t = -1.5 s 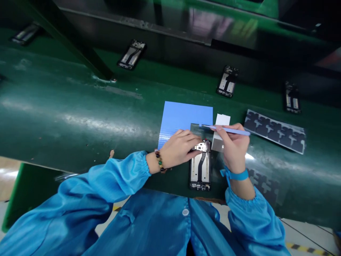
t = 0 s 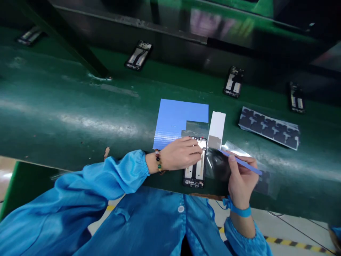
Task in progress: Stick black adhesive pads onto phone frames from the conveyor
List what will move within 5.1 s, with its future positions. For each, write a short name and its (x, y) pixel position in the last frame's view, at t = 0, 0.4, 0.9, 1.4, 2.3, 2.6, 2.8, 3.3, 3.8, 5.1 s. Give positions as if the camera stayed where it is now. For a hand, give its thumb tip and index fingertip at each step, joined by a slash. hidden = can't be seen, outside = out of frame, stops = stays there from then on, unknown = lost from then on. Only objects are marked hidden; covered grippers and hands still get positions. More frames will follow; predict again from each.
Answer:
blue tweezers: (240, 161) (278, 187) (271, 175) (224, 164) (223, 165) (222, 165) (222, 166) (238, 167) (257, 149) (204, 195)
black adhesive pad: hidden (241, 170) (241, 161) (199, 151) (200, 151) (200, 152) (200, 152) (200, 152) (197, 152) (195, 153)
left hand: (201, 159)/(198, 159) (223, 193)/(230, 178) (220, 177)/(221, 163) (193, 148)/(199, 140) (194, 148)/(198, 140) (194, 148)/(198, 139) (194, 148)/(199, 140) (192, 148)/(204, 145) (198, 148)/(205, 143) (176, 188)/(185, 174)
right hand: (232, 157)/(240, 159) (267, 178)/(277, 186) (262, 167)/(271, 175) (216, 155)/(224, 165) (215, 156)/(222, 166) (215, 156)/(221, 165) (215, 156)/(221, 166) (231, 158)/(237, 165) (254, 144)/(253, 145) (192, 188)/(199, 196)

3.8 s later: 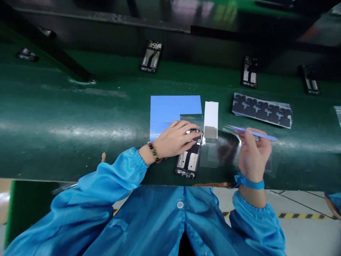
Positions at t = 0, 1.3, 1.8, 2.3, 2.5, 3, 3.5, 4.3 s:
blue tweezers: (251, 133) (205, 185) (202, 185) (232, 170) (245, 151) (245, 151) (240, 153) (238, 155)
black phone frame: (190, 154) (189, 153) (189, 156) (190, 157) (190, 166) (202, 77) (184, 56) (221, 65)
black phone frame: (151, 56) (151, 56) (151, 56) (151, 56) (151, 56) (151, 56) (151, 56) (186, 145)
black adhesive pad: (194, 145) (192, 146) (192, 149) (193, 150) (193, 157) (207, 76) (213, 71) (223, 60)
left hand: (194, 141)/(201, 135) (177, 183)/(184, 168) (175, 178)/(179, 178) (178, 183)/(181, 177) (179, 192)/(181, 189) (192, 88)/(194, 88) (190, 69)/(182, 59) (194, 135)/(186, 111)
right hand: (248, 129)/(247, 130) (193, 181)/(200, 187) (193, 179)/(200, 187) (220, 162)/(228, 166) (237, 145)/(245, 150) (236, 146)/(241, 150) (233, 147)/(236, 150) (230, 152)/(234, 153)

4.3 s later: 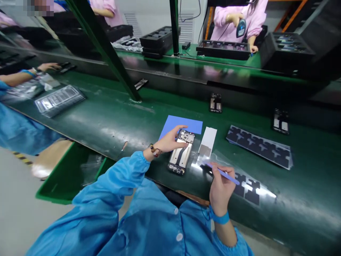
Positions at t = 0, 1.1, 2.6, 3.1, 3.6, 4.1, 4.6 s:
blue tweezers: (222, 173) (197, 137) (202, 152) (209, 151) (204, 152) (203, 156) (202, 155)
black phone frame: (181, 151) (178, 163) (179, 159) (180, 160) (181, 162) stops
left hand: (189, 146)/(189, 129) (188, 156)/(192, 147) (184, 153)/(185, 153) (184, 153)/(185, 153) (183, 152)/(185, 150) stops
right hand: (215, 167)/(220, 171) (191, 134)/(198, 137) (195, 149)/(202, 153) (202, 148)/(211, 153) (197, 149)/(204, 151) (196, 153)/(203, 158) (196, 151)/(202, 156)

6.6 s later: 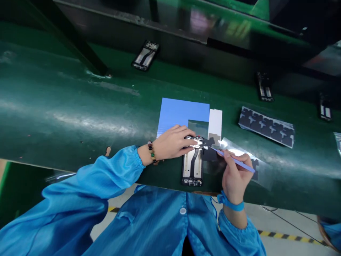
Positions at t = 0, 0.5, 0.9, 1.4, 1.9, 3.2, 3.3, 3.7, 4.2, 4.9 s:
blue tweezers: (233, 160) (225, 163) (219, 161) (220, 162) (220, 161) (238, 164) (244, 164) (243, 137) (243, 138) (209, 191)
black adhesive pad: (210, 149) (200, 149) (195, 149) (195, 150) (195, 149) (197, 149) (197, 151) hidden hidden (197, 154)
left hand: (194, 148)/(196, 144) (192, 147)/(198, 137) (192, 147)/(196, 137) (192, 147)/(195, 139) (192, 147)/(197, 137) (194, 147)/(201, 140) (196, 150)/(201, 141) (210, 155)/(211, 143) (215, 161)/(217, 142) (178, 186)/(179, 185)
right hand: (225, 153)/(233, 161) (217, 155)/(225, 165) (211, 154)/(220, 163) (212, 154)/(221, 163) (211, 153)/(220, 162) (239, 162)/(235, 160) (240, 161)/(240, 159) (234, 134)/(243, 135) (234, 133)/(242, 135) (198, 185)/(207, 192)

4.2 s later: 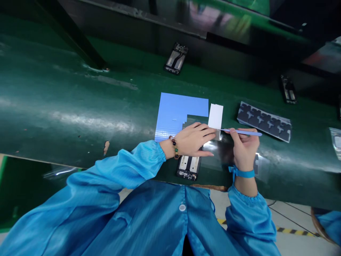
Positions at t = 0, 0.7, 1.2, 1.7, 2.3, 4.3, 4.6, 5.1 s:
blue tweezers: (240, 132) (207, 184) (205, 184) (204, 183) (237, 161) (266, 117) (239, 112) (222, 112)
black phone frame: (190, 159) (192, 154) (191, 154) (191, 155) (184, 164) (176, 39) stops
black phone frame: (176, 58) (176, 58) (176, 58) (176, 58) (176, 58) (175, 97) (190, 144) (196, 156)
black adhesive pad: hidden (195, 148) (195, 148) (195, 148) (188, 155) (182, 35) stops
white backing strip with grey stickers: (214, 122) (228, 110) stops
left hand: (213, 155)/(215, 136) (177, 180)/(178, 179) (179, 180)/(182, 178) (179, 180)/(181, 179) (173, 190)/(179, 190) (187, 76)/(182, 84) (202, 136)/(204, 117) (201, 142)/(204, 131)
right hand: (232, 127)/(240, 130) (196, 178)/(205, 185) (195, 178)/(202, 185) (194, 178)/(201, 185) (228, 153)/(233, 159) (266, 114)/(254, 114) (240, 107)/(236, 110) (218, 110)/(223, 111)

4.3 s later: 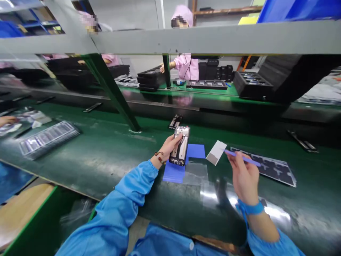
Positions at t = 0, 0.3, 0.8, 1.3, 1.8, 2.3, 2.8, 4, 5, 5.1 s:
blue tweezers: (242, 158) (228, 155) (215, 155) (205, 159) (227, 172) (218, 183) (241, 192) (308, 233) (230, 199) (232, 201)
black phone frame: (180, 146) (192, 184) (200, 201) (201, 204) (200, 203) (200, 202) (200, 202) (198, 196) (200, 202) (200, 203)
black adhesive pad: (264, 212) (264, 212) (264, 212) (264, 212) (264, 212) (264, 212) hidden (273, 223) (210, 188) (211, 189)
left hand: (185, 134)/(184, 138) (199, 174)/(201, 160) (202, 183)/(204, 172) (202, 184)/(203, 171) (200, 186)/(202, 174) (195, 183)/(200, 178) (195, 183)/(194, 185) outside/(252, 228) (196, 182)/(200, 180) (197, 183)/(201, 180)
right hand: (239, 155)/(235, 156) (226, 152)/(227, 154) (211, 153)/(217, 155) (199, 158)/(205, 160) (217, 167)/(226, 172) (211, 179)/(218, 185) (231, 184)/(241, 193) (295, 222)/(315, 238) (222, 190)/(232, 201) (224, 191)/(234, 202)

